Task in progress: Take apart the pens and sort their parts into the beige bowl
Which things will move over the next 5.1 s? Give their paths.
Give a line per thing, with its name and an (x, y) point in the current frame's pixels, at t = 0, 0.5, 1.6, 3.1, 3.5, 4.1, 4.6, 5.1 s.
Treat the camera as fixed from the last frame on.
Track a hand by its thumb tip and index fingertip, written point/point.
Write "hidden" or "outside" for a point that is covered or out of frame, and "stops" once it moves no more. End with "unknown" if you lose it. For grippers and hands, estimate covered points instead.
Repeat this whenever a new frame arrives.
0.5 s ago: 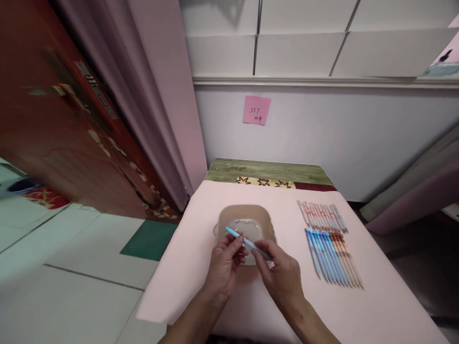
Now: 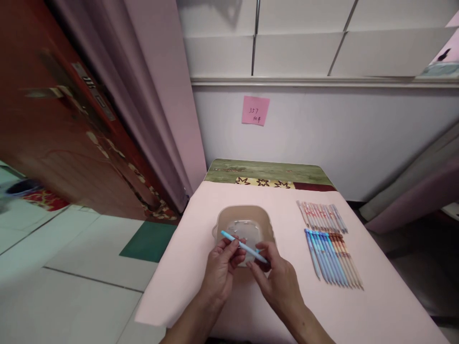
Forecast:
light blue pen with turquoise top: (245, 247) (246, 268) (278, 280) (271, 283) (263, 292) (260, 289) (305, 246) (308, 243)
left hand: (241, 242)/(238, 238) (243, 262)/(240, 257) (263, 255)/(258, 246) (249, 262)/(256, 254) (244, 277)/(256, 272) (253, 279)/(262, 260) (278, 285)/(283, 265) (281, 292)/(286, 284)
right hand: (253, 260)/(254, 251) (252, 282)/(252, 275) (290, 303)/(286, 308) (286, 303)/(278, 299) (277, 312)/(270, 308) (270, 313)/(270, 316) (309, 263)/(310, 264) (313, 252)/(314, 256)

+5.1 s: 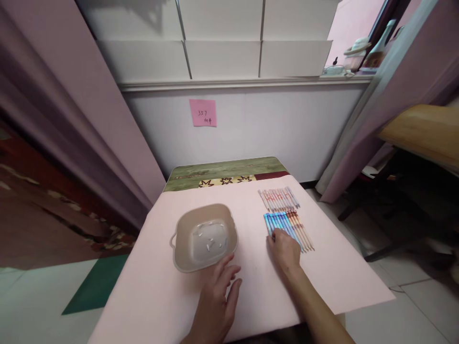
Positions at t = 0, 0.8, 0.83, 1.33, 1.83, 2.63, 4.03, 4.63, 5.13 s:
beige square bowl: (205, 237) (203, 238) (203, 237) (181, 232) (178, 241) (202, 238) stops
left hand: (237, 282)/(242, 273) (182, 250)/(177, 244) (184, 251)/(179, 243) (157, 254)/(155, 239) (157, 257)/(158, 253) (168, 245)/(162, 241) (172, 239)/(174, 234) (197, 200)/(188, 171) (211, 196)/(205, 161)
right hand: (272, 236)/(274, 239) (233, 237)/(233, 233) (231, 237)/(230, 233) (205, 239)/(206, 233) (203, 244)/(204, 243) (239, 229)/(237, 233) (232, 241)/(232, 242) (227, 196)/(230, 164) (235, 190)/(233, 156)

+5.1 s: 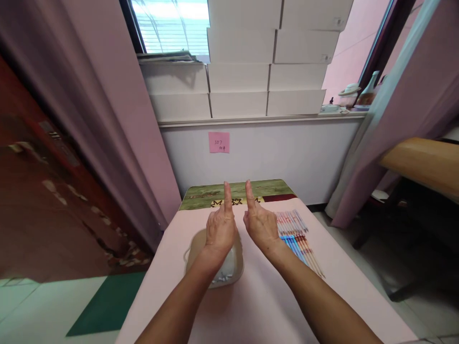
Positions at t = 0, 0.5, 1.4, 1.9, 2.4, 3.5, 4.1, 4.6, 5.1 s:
light blue pen with turquoise top: hidden (278, 245) (220, 246) (211, 242) (211, 242) (213, 247) (213, 257) stops
blue pen with periwinkle top: (278, 253) (278, 253) (278, 253) (278, 253) (278, 253) (278, 253) (278, 253) (280, 246) (235, 245)
left hand: (230, 216)/(227, 187) (212, 257)/(211, 252) (221, 241)/(223, 239) (212, 237)/(212, 240) (216, 241)/(217, 239) (209, 253)/(211, 252) (210, 245)/(213, 246) (207, 253)/(210, 245) (226, 242)/(231, 239)
right hand: (250, 211)/(249, 184) (285, 258)/(287, 260) (227, 253)/(225, 260) (214, 255)/(218, 259) (215, 254)/(216, 262) (233, 251)/(233, 248) (229, 247)/(229, 247) (285, 259)/(290, 259) (240, 249)/(242, 252)

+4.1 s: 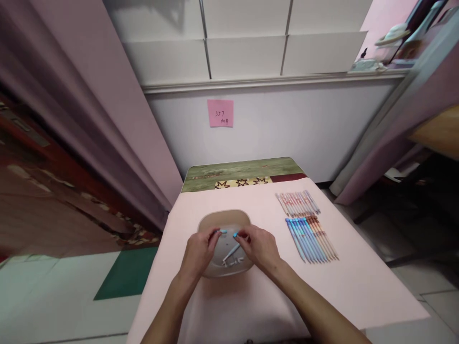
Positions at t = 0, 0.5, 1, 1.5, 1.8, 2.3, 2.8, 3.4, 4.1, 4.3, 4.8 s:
blue pen with periwinkle top: (294, 240) (292, 230) (251, 238) (226, 240) (224, 236) (228, 239) (225, 239) (227, 236) (227, 239) (246, 243) (242, 236)
left hand: (220, 234)/(223, 234) (217, 240)/(218, 231) (240, 234)/(244, 230) (229, 232)/(231, 230) (227, 231)/(228, 230) (219, 229)/(229, 226) (227, 235)/(230, 232) (226, 232)/(227, 229) (225, 232)/(225, 234) (220, 236)/(221, 236) (214, 241)/(217, 240)
right hand: (241, 236)/(241, 235) (297, 243)/(302, 242) (256, 241)/(258, 244) (232, 243)/(229, 254) (229, 243)/(229, 251) (232, 240)/(228, 250) (229, 247)/(228, 255) (226, 249)/(234, 245) (236, 249)/(242, 247) (248, 246)/(250, 243) (245, 237)/(242, 234)

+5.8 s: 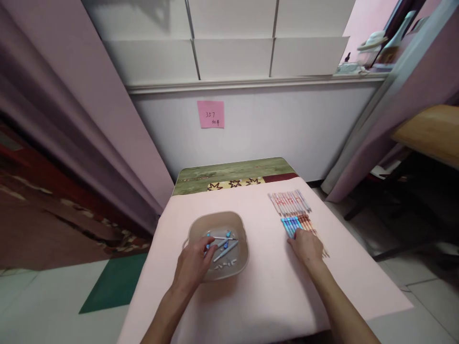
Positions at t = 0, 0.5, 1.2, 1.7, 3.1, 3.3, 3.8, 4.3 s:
lavender-blue pen with turquoise top: (286, 229) (241, 240) (211, 240) (213, 241) (232, 236) (232, 240) (218, 264) (218, 264)
left hand: (215, 244)/(217, 241) (230, 238)/(234, 232) (220, 236)/(218, 233) (218, 233)/(216, 231) (202, 241)/(205, 237) (206, 240)/(207, 240) (205, 246)/(207, 235) (201, 242)/(200, 238)
right hand: (293, 238)/(297, 239) (245, 237)/(246, 241) (218, 258)/(223, 255) (220, 248)/(224, 253) (234, 236)/(233, 233) (234, 240)/(232, 239) (267, 230)/(268, 231) (295, 235)/(298, 238)

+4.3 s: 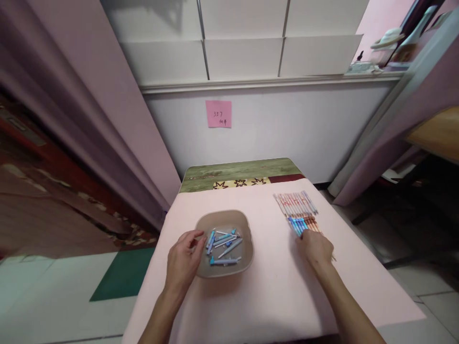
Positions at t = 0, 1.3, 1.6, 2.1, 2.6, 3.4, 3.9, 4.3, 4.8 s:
lavender pen with blue top: (295, 228) (225, 239) (224, 238) (223, 237) (222, 236) (242, 235) (224, 253) (220, 252) (220, 252)
left hand: (207, 238)/(206, 234) (228, 234)/(228, 231) (227, 235)/(226, 231) (223, 233)/(223, 230) (220, 231)/(219, 227) (214, 239)/(215, 238) (213, 239)/(214, 238) stops
right hand: (301, 236)/(303, 239) (233, 238)/(227, 255) (227, 250)/(235, 249) (228, 246)/(234, 248) (231, 243)/(234, 248) (241, 237)/(239, 234) (227, 245)/(225, 237) (268, 233)/(269, 231) (304, 242)/(306, 245)

